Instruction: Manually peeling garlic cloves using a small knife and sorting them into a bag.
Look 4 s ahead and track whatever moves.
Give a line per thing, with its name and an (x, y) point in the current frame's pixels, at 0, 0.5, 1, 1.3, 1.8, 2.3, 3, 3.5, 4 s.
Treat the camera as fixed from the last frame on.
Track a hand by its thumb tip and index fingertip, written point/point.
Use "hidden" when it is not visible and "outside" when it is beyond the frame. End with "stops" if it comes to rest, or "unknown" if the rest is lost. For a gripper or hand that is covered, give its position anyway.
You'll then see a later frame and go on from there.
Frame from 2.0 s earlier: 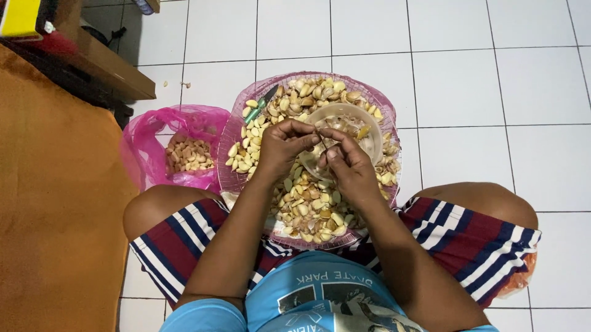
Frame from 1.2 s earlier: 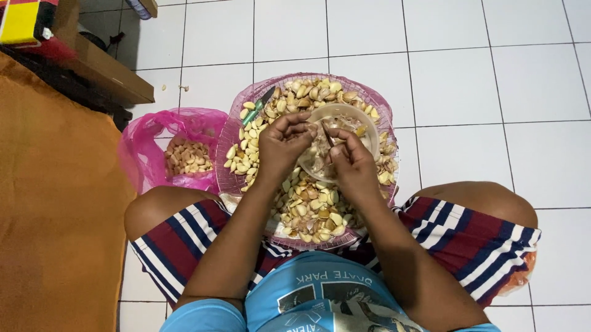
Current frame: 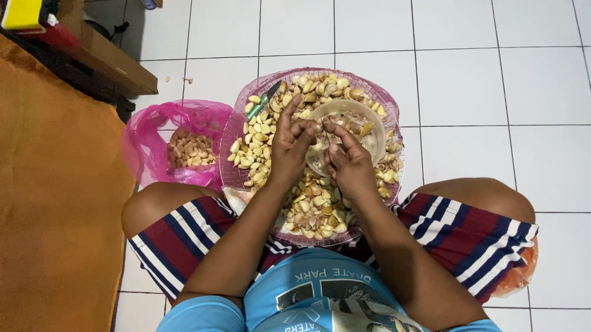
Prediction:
small dark paring knife: (329, 143) (340, 132) (339, 142) (338, 141) (328, 138) (326, 148) (339, 137) (336, 143) (331, 142)
garlic clove: hidden hidden hidden hidden (305, 124) (314, 143) (328, 132) (324, 135) (325, 140)
left hand: (314, 126)/(296, 96) (270, 130)/(271, 114) (281, 152)/(279, 146) (267, 149)/(265, 147) (301, 129)/(300, 121) (314, 137)/(316, 135) (325, 134)/(323, 125) (319, 134)/(320, 137) (321, 138)/(320, 138)
right hand: (336, 146)/(330, 127) (342, 146)/(336, 125) (346, 150)/(342, 132) (347, 151)/(347, 136) (338, 152)/(332, 129) (329, 156)/(326, 137) (345, 147)/(343, 130) (345, 150)/(336, 134) (341, 151)/(334, 133)

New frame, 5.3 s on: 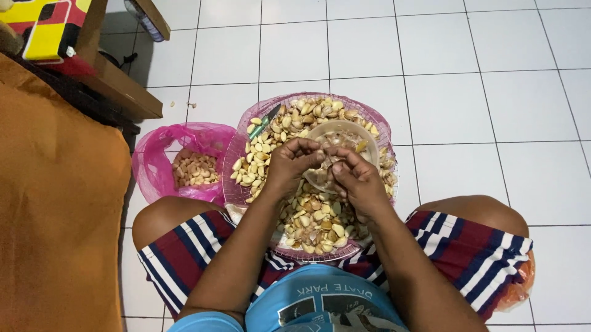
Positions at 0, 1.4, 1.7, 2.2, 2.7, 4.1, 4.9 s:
small dark paring knife: (331, 160) (346, 145) (335, 152) (332, 150) (325, 154) (348, 157) (339, 157)
garlic clove: hidden hidden hidden (290, 133) (315, 147) hidden hidden
left hand: (323, 156)/(316, 146) (257, 154)/(261, 146) (277, 166)/(278, 158) (287, 135)/(289, 126) (314, 154)/(311, 145) (236, 151)/(239, 145) (231, 136)/(237, 134)
right hand: (337, 166)/(330, 152) (351, 156)/(348, 133) (342, 165)/(341, 161) (342, 164)/(337, 147) (333, 168)/(331, 144) (340, 168)/(347, 152) (336, 163)/(336, 162)

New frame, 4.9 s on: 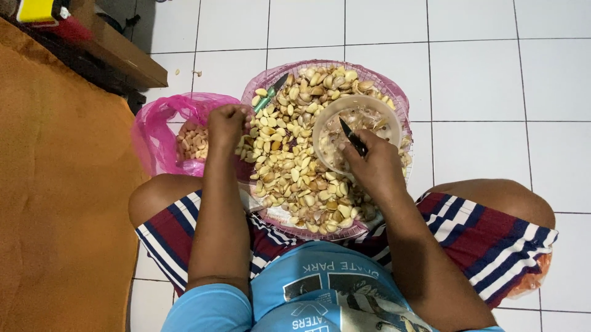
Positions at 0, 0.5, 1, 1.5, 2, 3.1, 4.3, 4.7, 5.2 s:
small dark paring knife: (353, 137) (348, 137) (330, 134) (345, 133) (386, 119) (352, 130) (329, 138) (350, 136) (338, 133)
garlic clove: hidden hidden (311, 120) (323, 120) hidden hidden hidden hidden hidden
garlic clove: hidden hidden hidden hidden hidden hidden (318, 123) (328, 128) (332, 133)
left hand: (240, 112)/(247, 111) (261, 134)/(254, 129) (309, 125)/(308, 113) (319, 118)/(326, 109) (267, 185)/(260, 176) (260, 102)/(267, 104) (317, 124)/(320, 109) (330, 131)/(324, 117) (333, 135)/(328, 129)
right hand: (350, 144)/(350, 144) (341, 145)/(353, 129) (339, 150)/(340, 118) (351, 139)/(348, 119) (366, 127)/(363, 126) (351, 138)/(359, 121) (339, 151)/(337, 123) (355, 142)/(351, 120) (348, 146)/(344, 124)

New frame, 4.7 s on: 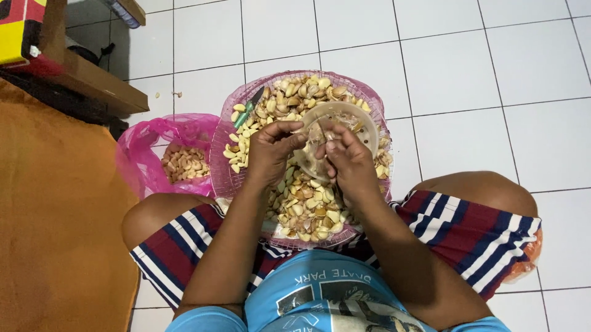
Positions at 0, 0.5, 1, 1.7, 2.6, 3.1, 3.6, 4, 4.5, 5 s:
small dark paring knife: (325, 138) (313, 137) (323, 136) (311, 142) (329, 144) (326, 139) (314, 140) (314, 141) (310, 146) (313, 142)
left hand: (306, 135)/(299, 122) (309, 139)/(303, 134) (316, 140)/(315, 125) (302, 136)/(302, 125) (229, 148)/(230, 138) (257, 170)/(238, 155) (307, 142)/(301, 130) (314, 146)/(307, 141) (306, 144)/(302, 130) (302, 134)/(300, 124)
right hand: (331, 144)/(324, 122) (324, 148)/(318, 127) (329, 140)/(325, 135) (319, 151)/(312, 130) (331, 155)/(331, 125) (332, 153)/(331, 149) (326, 152)/(317, 131) (324, 151)/(318, 133) (321, 153)/(314, 129) (320, 150)/(315, 128)

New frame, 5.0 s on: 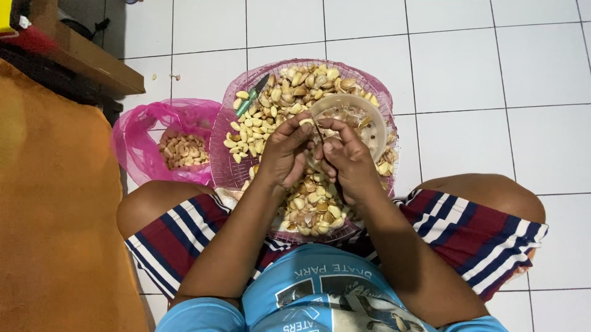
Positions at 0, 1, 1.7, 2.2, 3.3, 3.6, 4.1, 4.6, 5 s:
small dark paring knife: (320, 136) (342, 137) (331, 144) (329, 144) (317, 134) (337, 157) (335, 131) (327, 135) (324, 136)
garlic clove: hidden hidden hidden hidden (310, 134) (279, 115) hidden hidden hidden
left hand: (309, 127)/(307, 116) (238, 150)/(235, 140) (252, 146)/(255, 141) (255, 139)/(255, 135) (313, 140)/(304, 132) (285, 120)/(275, 114) (251, 137)/(254, 132) (242, 137)/(239, 131) (261, 153)/(257, 151)
right hand: (327, 144)/(323, 121) (347, 150)/(341, 130) (338, 152)/(337, 129) (336, 155)/(336, 133) (325, 146)/(320, 127) (333, 140)/(330, 125) (341, 143)/(337, 120) (337, 148)/(333, 129) (333, 149)/(330, 131)

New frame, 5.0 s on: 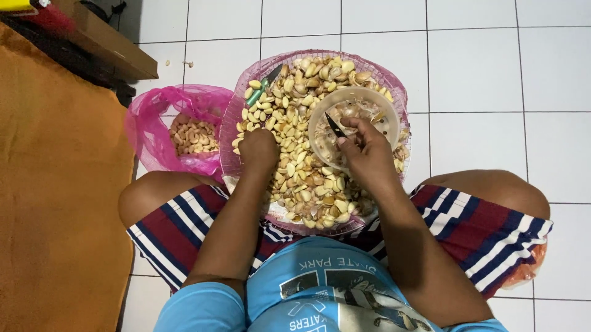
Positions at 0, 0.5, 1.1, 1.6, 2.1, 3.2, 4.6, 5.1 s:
small dark paring knife: (336, 129) (336, 129) (328, 133) (345, 121) (338, 134) (338, 132) (355, 128) (342, 132)
garlic clove: hidden (288, 111) (315, 128) (337, 129) (329, 129) (329, 127) hidden hidden
left hand: (270, 146)/(265, 144) (290, 119)/(286, 105) (312, 127)/(315, 123) (326, 134)/(332, 122) (320, 126)/(319, 122) (330, 130)/(324, 123) (263, 134)/(273, 125) (282, 126)/(284, 119)
right hand: (344, 142)/(341, 124) (346, 142)/(339, 116) (332, 140)/(329, 122) (351, 135)/(349, 116) (340, 137)/(336, 115) (346, 136)/(340, 121) (362, 146)/(363, 141) (349, 150)/(349, 147)

